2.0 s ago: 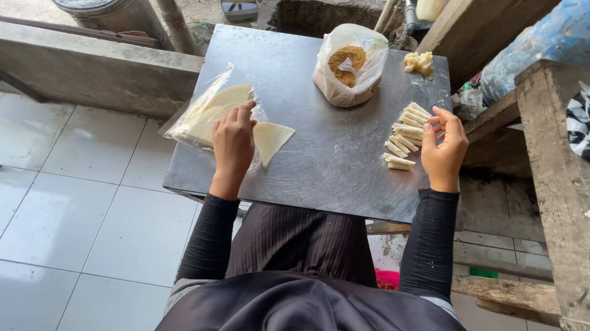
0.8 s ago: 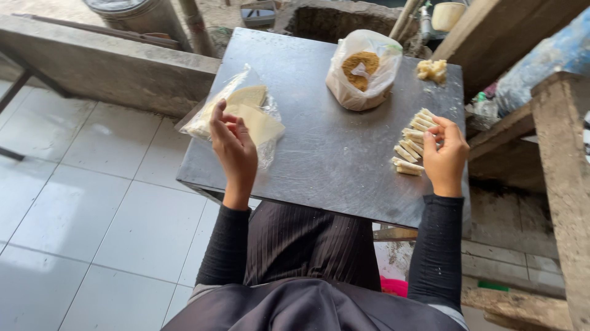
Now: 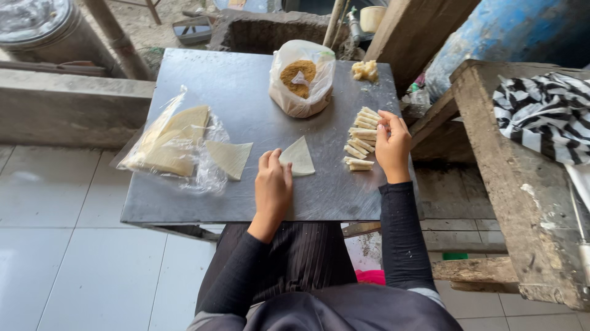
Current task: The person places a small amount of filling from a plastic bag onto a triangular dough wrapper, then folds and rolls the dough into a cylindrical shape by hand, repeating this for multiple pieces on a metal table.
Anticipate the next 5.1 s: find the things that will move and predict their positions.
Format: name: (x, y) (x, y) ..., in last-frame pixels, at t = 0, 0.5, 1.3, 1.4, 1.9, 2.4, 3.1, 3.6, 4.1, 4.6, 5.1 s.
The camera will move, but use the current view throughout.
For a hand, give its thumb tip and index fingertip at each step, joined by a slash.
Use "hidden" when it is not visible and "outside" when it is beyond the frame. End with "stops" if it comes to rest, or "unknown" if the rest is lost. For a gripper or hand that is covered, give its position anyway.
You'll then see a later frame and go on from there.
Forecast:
triangular dough wrapper: (297, 159) (285, 152) stops
left hand: (288, 164)/(280, 152) (293, 180)/(288, 163) (291, 181)/(290, 166) (287, 178)/(292, 165) (282, 178)/(292, 164) (281, 177)/(291, 163) (282, 178)/(291, 163) (282, 178)/(291, 164) (282, 178)/(292, 164) (279, 176)/(289, 162) (282, 172)/(284, 156)
right hand: (380, 126)/(380, 113) (380, 80)/(365, 64) (362, 94)/(350, 73) (340, 121)/(328, 100) (318, 155)/(299, 140) (327, 157)/(302, 133) (313, 144)/(301, 132) (325, 132)/(306, 123) (334, 125)/(321, 126) (305, 80)/(305, 53) (304, 75)/(308, 51)

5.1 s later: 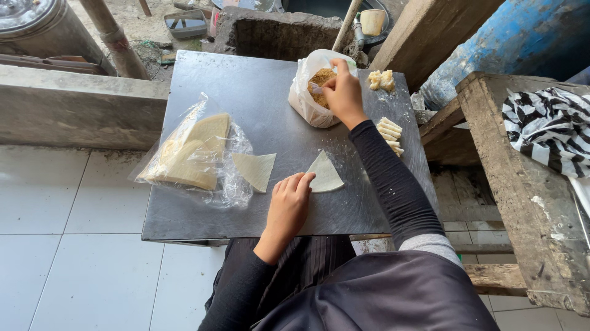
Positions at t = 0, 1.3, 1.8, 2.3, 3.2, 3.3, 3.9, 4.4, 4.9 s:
small pale plastic scoop: (317, 89) hidden (339, 156) (331, 86) (331, 91) stops
left hand: (308, 189)/(311, 174) (302, 186)/(303, 168) (305, 188)/(303, 168) (311, 184)/(311, 163) (316, 187)/(319, 169) (316, 187)/(319, 168) (316, 197)/(321, 167) (315, 180)/(317, 160) (313, 170)/(312, 144)
right hand: (325, 87)/(331, 62) (328, 174)/(314, 155) (347, 146)/(341, 128) (333, 85)/(341, 65) (338, 185)/(345, 166) (333, 184)/(341, 165) (325, 184)/(327, 162) (323, 188)/(333, 152) (322, 170)/(326, 138)

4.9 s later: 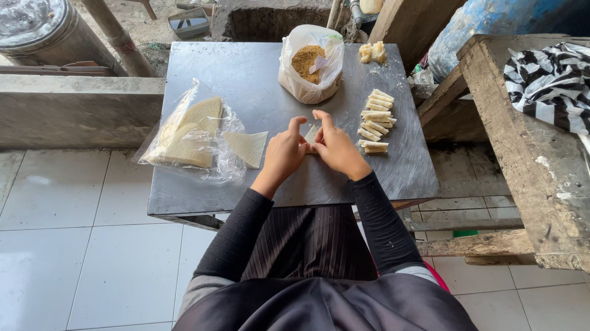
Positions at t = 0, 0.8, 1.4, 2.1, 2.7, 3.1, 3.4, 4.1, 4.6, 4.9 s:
triangular dough wrapper: (312, 138) (313, 141) (311, 139) (312, 137) (312, 138) (310, 140) (310, 143) (311, 139) (308, 134) (306, 122)
left hand: (307, 144)/(303, 119) (310, 147)/(312, 129) (313, 143)/(297, 121) (309, 138)/(296, 124) (310, 139)/(308, 129) (313, 141)/(297, 126) (306, 146)/(304, 131) (307, 132)/(290, 111) (305, 137)/(299, 114) (299, 124)/(294, 107)
right hand: (315, 144)/(317, 112) (317, 150)/(319, 113) (312, 145)/(322, 112) (313, 139)/(325, 113) (315, 143)/(320, 113) (313, 142)/(326, 113) (316, 146)/(323, 115) (311, 131)/(329, 99) (321, 106)/(341, 82) (329, 121)/(319, 105)

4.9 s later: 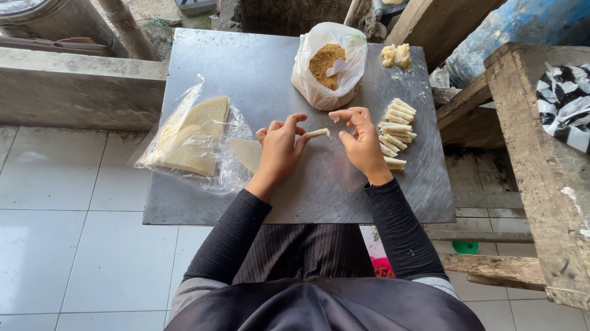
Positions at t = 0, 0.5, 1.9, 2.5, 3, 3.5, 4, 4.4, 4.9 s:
triangular dough wrapper: (316, 134) (312, 132) (312, 129) (311, 128) (311, 125) (309, 124) (389, 142) (395, 145) (387, 151)
left hand: (309, 135)/(305, 117) (310, 133)/(304, 114) (307, 131)/(299, 112) (304, 131)/(298, 111) (302, 129)/(296, 110) (300, 127)/(292, 108) (382, 141)/(381, 119) (389, 141)/(388, 126) (346, 129)/(349, 116)
right hand: (342, 135)/(333, 117) (341, 141)/(319, 125) (344, 135)/(321, 121) (342, 134)/(320, 124) (335, 133)/(314, 127) (343, 134)/(321, 125) (439, 209)/(451, 193) (450, 221)/(463, 204) (446, 222)/(458, 207)

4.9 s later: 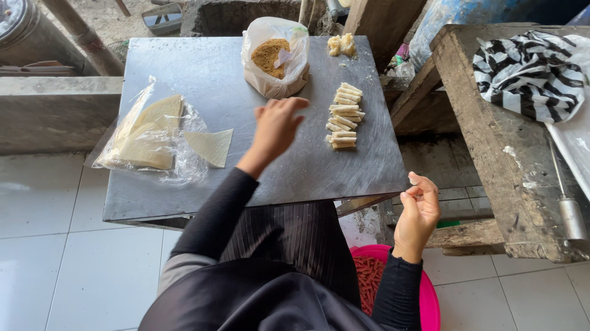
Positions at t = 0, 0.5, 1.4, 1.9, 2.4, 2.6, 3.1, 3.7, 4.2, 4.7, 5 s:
triangular dough wrapper: (211, 145) (228, 153) (241, 148) (279, 151) stops
left hand: (304, 116)/(307, 104) (231, 138)/(231, 116) (258, 149)/(253, 132) (295, 145)/(280, 127) (279, 158)/(268, 138) (278, 158)/(269, 139) stops
right hand: (403, 195)/(410, 179) (383, 195)/(389, 176) (355, 192)/(356, 172) (353, 194)/(354, 175) (316, 136)/(295, 120) (311, 142)/(289, 126) (306, 142)/(287, 127) (293, 141)/(283, 128) (303, 130)/(293, 123) (313, 116)/(303, 114) (302, 54)/(304, 28)

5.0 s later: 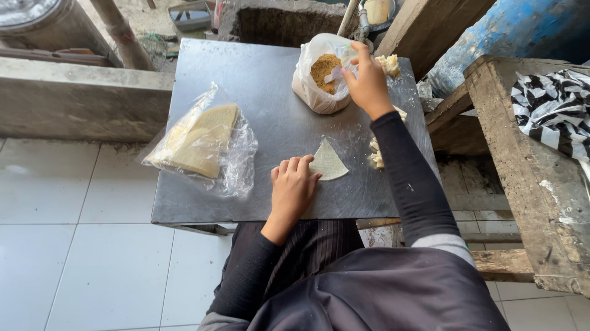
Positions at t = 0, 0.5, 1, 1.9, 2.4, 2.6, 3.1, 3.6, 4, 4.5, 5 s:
small pale plastic scoop: (335, 74) (338, 69) (334, 103) (334, 71) (327, 77) (327, 76) (344, 105) (330, 162) (339, 147) (351, 128) (332, 81)
left hand: (319, 174)/(311, 156) (316, 172)/(308, 154) (333, 109)/(336, 85) (314, 151)/(300, 130) (317, 168)/(315, 140) (315, 165)/(318, 136) (321, 163)/(316, 132) (313, 168)/(300, 144) (309, 167)/(300, 146) (313, 170)/(307, 146) (322, 176)/(325, 150)
right hand: (346, 68)/(353, 44) (343, 64)/(348, 41) (338, 103)/(338, 64) (341, 58)/(328, 35) (331, 75)/(335, 41) (330, 75)/(342, 43) (352, 108)/(373, 79) (338, 160)/(337, 132) (340, 160)/(325, 137) (357, 123)/(351, 94) (334, 66)/(347, 40)

